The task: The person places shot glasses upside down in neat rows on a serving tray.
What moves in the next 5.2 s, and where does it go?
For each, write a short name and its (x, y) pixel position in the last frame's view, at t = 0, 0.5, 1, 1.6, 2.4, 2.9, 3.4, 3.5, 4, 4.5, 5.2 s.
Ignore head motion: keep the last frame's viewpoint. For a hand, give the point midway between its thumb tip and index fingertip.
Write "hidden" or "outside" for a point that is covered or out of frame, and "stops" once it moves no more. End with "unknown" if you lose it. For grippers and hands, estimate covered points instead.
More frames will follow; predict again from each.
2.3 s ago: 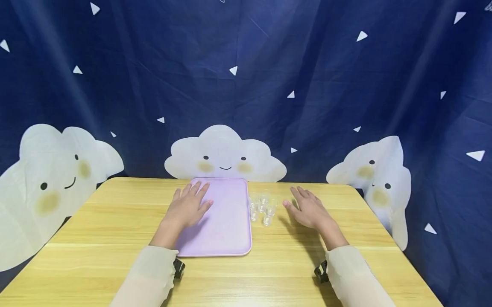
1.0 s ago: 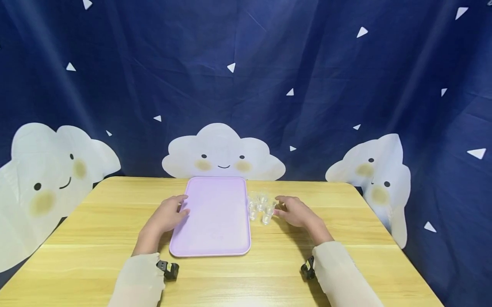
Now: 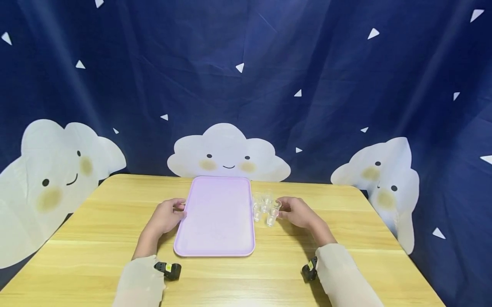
clear shot glass: (276, 208) (277, 207) (276, 206) (278, 205) (283, 197) (271, 188) (255, 184) (251, 184) (233, 183) (217, 187) (211, 192)
right hand: (275, 210) (276, 210) (275, 210) (276, 209) (281, 197) (268, 188) (251, 187) (247, 186) (228, 187) (213, 190) (205, 195)

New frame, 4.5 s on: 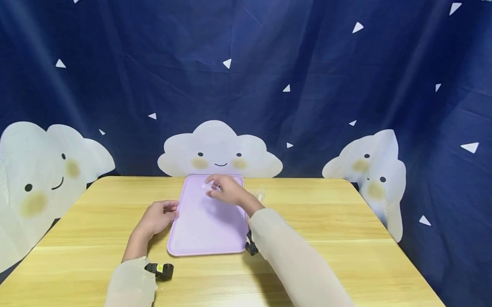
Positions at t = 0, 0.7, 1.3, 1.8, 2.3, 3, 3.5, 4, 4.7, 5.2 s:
clear shot glass: (209, 185) (203, 191) (204, 189) (199, 191) (196, 197) stops
right hand: (205, 189) (197, 194) (197, 194) (194, 197) (192, 198) (192, 196) (200, 185) (207, 179) (225, 182) (240, 187)

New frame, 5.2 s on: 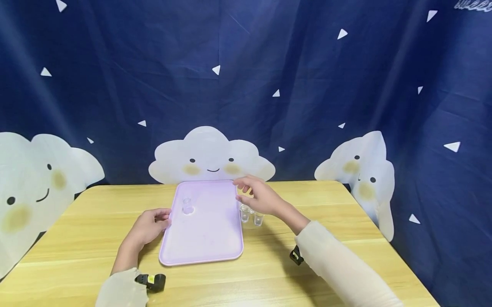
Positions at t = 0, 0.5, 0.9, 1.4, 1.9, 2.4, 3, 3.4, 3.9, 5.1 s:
clear shot glass: (258, 219) (258, 219) (258, 219) (258, 219) (258, 217) (259, 217) (259, 217) (261, 214) (260, 199) (236, 185)
right hand: (233, 191) (244, 199) (253, 206) (257, 214) (256, 219) (255, 222) (256, 224) (258, 218) (258, 203) (232, 189)

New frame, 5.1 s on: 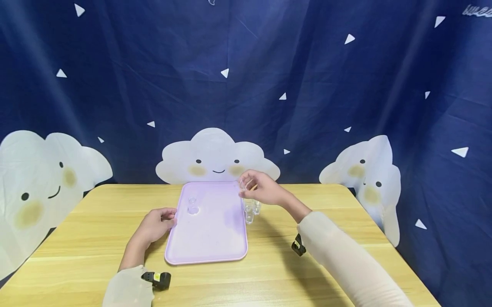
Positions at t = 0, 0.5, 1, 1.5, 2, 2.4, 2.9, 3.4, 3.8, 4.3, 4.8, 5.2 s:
clear shot glass: (242, 186) (232, 186) (225, 185) (220, 189) (219, 193) (216, 196) (217, 196) (215, 196) (213, 196) (211, 201) stops
right hand: (238, 190) (229, 191) (221, 190) (218, 192) (217, 196) (215, 199) (212, 199) (210, 199) (208, 200) (208, 203) stops

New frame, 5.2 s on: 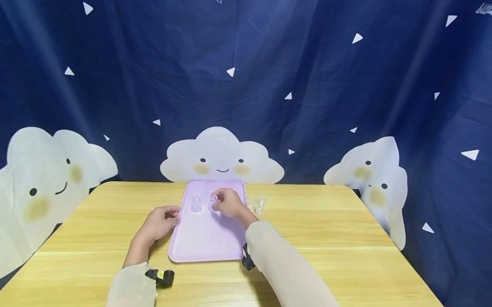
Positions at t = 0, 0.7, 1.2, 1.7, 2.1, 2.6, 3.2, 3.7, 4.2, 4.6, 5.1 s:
right hand: (211, 205) (215, 197) (226, 191) (240, 187) (256, 187) (269, 191) (268, 196) (265, 199) (264, 200) stops

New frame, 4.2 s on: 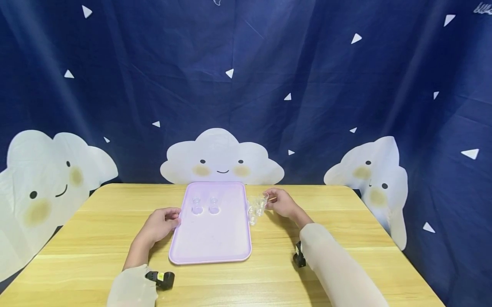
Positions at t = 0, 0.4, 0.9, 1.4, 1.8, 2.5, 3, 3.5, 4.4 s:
clear shot glass: (264, 202) (263, 202) (264, 202) (268, 199) (270, 194) (264, 187) (256, 186) (249, 184) (242, 191)
right hand: (264, 201) (263, 204) (262, 204) (265, 199) (267, 197) (261, 191) (254, 190) (247, 188) (238, 192)

